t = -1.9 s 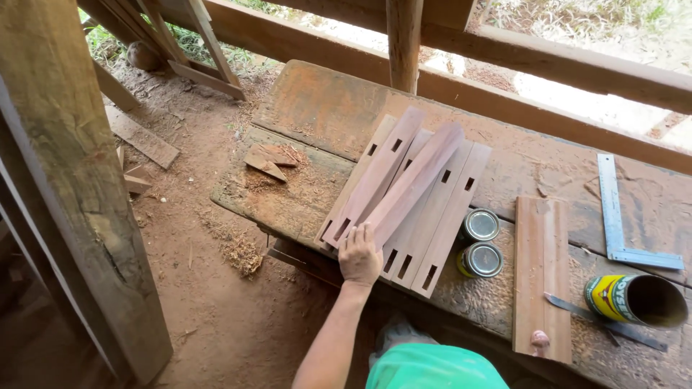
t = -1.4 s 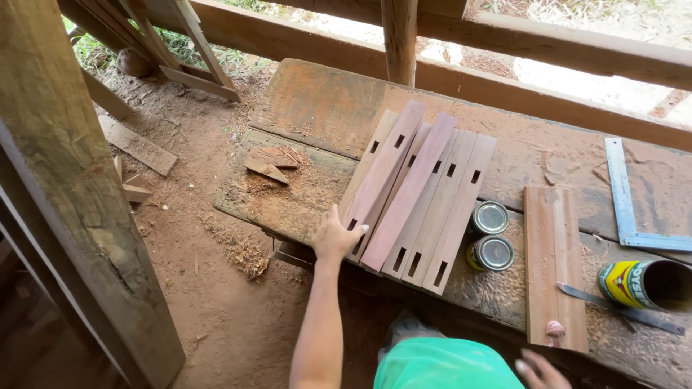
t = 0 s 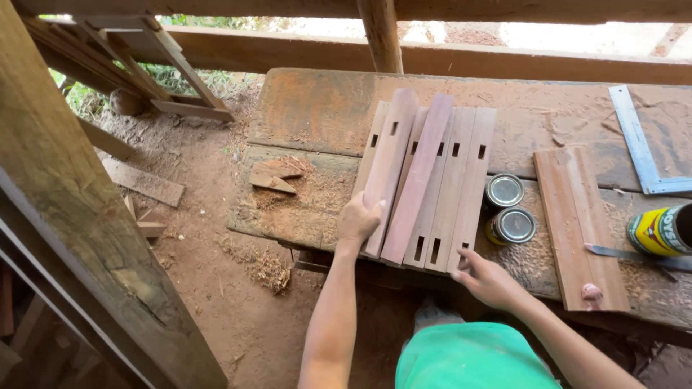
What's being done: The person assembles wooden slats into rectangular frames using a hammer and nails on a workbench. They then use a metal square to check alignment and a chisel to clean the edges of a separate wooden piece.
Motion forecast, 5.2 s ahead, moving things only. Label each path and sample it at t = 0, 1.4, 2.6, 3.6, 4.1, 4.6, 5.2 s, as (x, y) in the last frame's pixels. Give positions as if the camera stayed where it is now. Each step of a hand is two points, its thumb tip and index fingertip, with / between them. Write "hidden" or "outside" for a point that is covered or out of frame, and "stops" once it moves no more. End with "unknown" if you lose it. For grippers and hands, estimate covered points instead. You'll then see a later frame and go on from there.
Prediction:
pinkish mortised wooden post: (417, 179) outside outside outside outside outside outside
mortised wooden post: (386, 171) outside outside outside outside outside outside
left hand: (384, 210)/(372, 203) outside outside outside/(659, 337) outside outside outside
right hand: (456, 278)/(458, 252) outside outside outside outside outside outside

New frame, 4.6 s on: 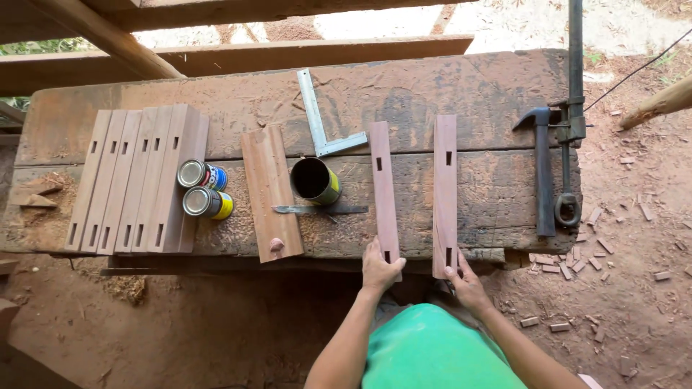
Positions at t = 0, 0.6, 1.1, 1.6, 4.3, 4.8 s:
pinkish mortised wooden post: (385, 198) (422, 190) (432, 198) (408, 210) hidden hidden
mortised wooden post: (446, 196) (442, 192) (417, 196) (429, 205) hidden hidden
left hand: (404, 261)/(379, 236) (464, 250)/(414, 219) (428, 244)/(438, 233) (426, 257)/(405, 240) outside outside
right hand: (443, 265)/(454, 246) (452, 276)/(439, 283) (439, 274)/(453, 243) (416, 281)/(448, 247) unknown

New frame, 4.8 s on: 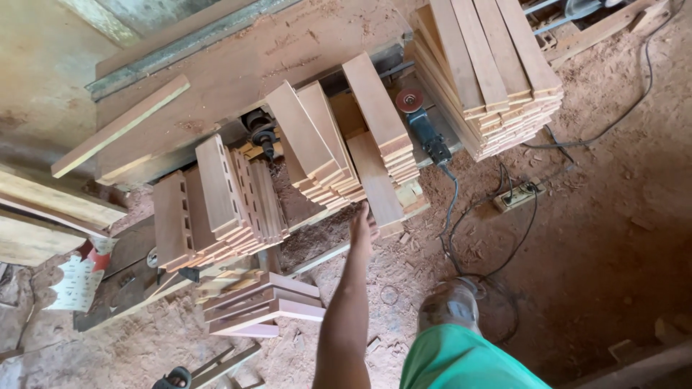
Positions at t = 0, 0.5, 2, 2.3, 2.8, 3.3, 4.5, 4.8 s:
pale wooden slat with tenons: (375, 184) (405, 223) outside outside outside outside outside outside
left hand: (365, 199)/(368, 209) (402, 231)/(411, 242) outside outside outside outside outside outside

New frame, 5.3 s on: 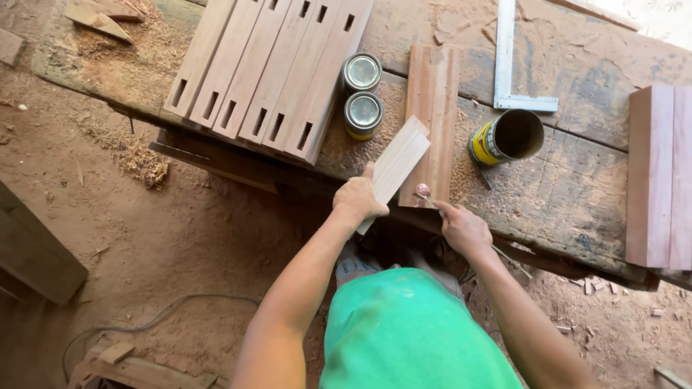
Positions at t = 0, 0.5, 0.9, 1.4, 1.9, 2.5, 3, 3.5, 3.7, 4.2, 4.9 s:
pale wooden slat with tenons: (391, 173) (393, 182) (393, 162) (382, 174) (364, 162) (368, 159) (385, 157) (408, 144) stops
thin flat metal blade: (474, 236) (469, 241) (475, 225) (487, 194) (480, 157) (521, 165) (539, 152) (539, 177) (532, 150) (546, 148) (528, 151)
open yellow tin can: (506, 137) (506, 137) (506, 137) (506, 137) (506, 137) (502, 135) (498, 99) (506, 92) stops
left hand: (390, 208)/(367, 163) (392, 206)/(367, 170) (395, 203)/(367, 161) (369, 210)/(355, 172) (350, 190)/(353, 150) (357, 192)/(347, 154) (371, 180)/(374, 143) (388, 155)/(407, 126) stops
right hand: (445, 215)/(435, 204) (444, 222)/(434, 212) (443, 212)/(433, 201) (472, 194)/(466, 178) (458, 156)/(446, 148) (490, 165)/(508, 146) (495, 135)/(508, 126) (495, 159)/(490, 149) (494, 146)/(481, 141) (488, 146)/(474, 146) (501, 147)/(488, 141)

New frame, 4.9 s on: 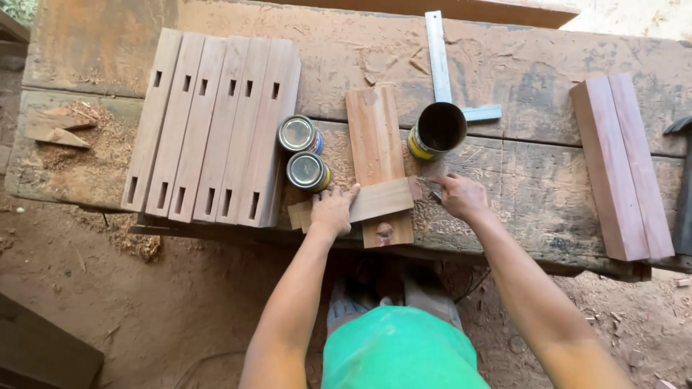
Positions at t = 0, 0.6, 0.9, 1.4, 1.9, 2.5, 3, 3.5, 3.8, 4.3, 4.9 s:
pale wooden slat with tenons: (358, 203) (365, 201) (367, 248) (386, 274) (395, 264) (400, 267) (400, 255) (399, 257) (394, 252) (392, 250) (391, 257)
thin flat metal blade: (460, 198) (466, 235) (477, 225) (504, 249) (493, 256) (507, 270) (505, 259) (513, 266) (513, 276) (523, 290) (544, 274)
left hand: (343, 217)/(356, 187) (359, 232)/(354, 184) (368, 280)/(359, 218) (380, 319)/(376, 252) (384, 319)/(369, 251) (392, 302)/(362, 260) (395, 290)/(366, 261) (397, 285)/(366, 255) (396, 273)/(368, 246) (389, 262)/(373, 241) (385, 268)/(372, 249)
right hand: (443, 189)/(431, 184) (462, 231)/(450, 220) (467, 221)/(461, 201) (454, 227)/(453, 216) (488, 256)/(475, 244) (492, 262)/(476, 252) (485, 245)/(471, 236) (473, 237)/(461, 224) (487, 258)/(472, 248) (474, 267)/(459, 256) (485, 253)/(472, 242)

